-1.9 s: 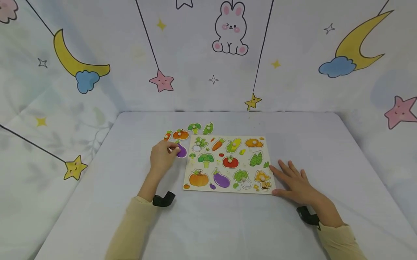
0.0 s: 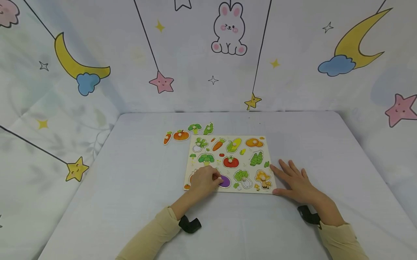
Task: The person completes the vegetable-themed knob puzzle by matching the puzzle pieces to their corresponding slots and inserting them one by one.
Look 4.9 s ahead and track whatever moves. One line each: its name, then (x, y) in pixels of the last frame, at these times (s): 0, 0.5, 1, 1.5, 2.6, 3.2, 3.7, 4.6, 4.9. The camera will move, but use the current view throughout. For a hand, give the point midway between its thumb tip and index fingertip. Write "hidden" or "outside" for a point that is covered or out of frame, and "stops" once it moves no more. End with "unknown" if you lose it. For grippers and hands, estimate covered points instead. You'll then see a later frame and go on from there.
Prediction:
orange carrot puzzle piece: (167, 137) (167, 137) (167, 137) (167, 138) (196, 131) (218, 144) stops
left hand: (223, 180) (223, 180) (182, 144) (167, 137) (199, 131) (220, 142) (220, 144) (199, 132) (180, 131)

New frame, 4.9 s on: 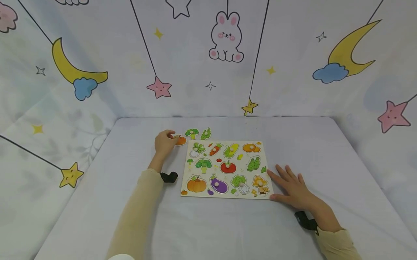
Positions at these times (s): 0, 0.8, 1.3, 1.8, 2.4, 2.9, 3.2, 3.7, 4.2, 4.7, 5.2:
orange pumpkin puzzle piece: (179, 141) (179, 141) (182, 150) (193, 180) (197, 185) stops
left hand: (178, 135) (178, 139) (181, 149) (193, 178) (197, 185) (199, 185) (199, 185) (190, 146) (192, 133) (193, 132) (189, 129)

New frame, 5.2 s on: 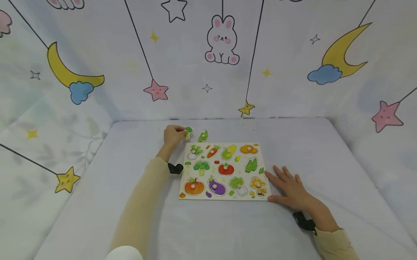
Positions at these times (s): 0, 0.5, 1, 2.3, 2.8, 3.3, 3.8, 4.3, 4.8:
green broccoli puzzle piece: (187, 132) (194, 142) (200, 163) (202, 167) stops
green pea pod puzzle piece: (203, 136) (203, 136) (203, 136) (203, 136) (204, 136) (204, 135) (213, 130) (243, 151) (253, 166)
left hand: (186, 131) (194, 141) (201, 162) (205, 150) (204, 136) (206, 136) (212, 132) (242, 152) (253, 166)

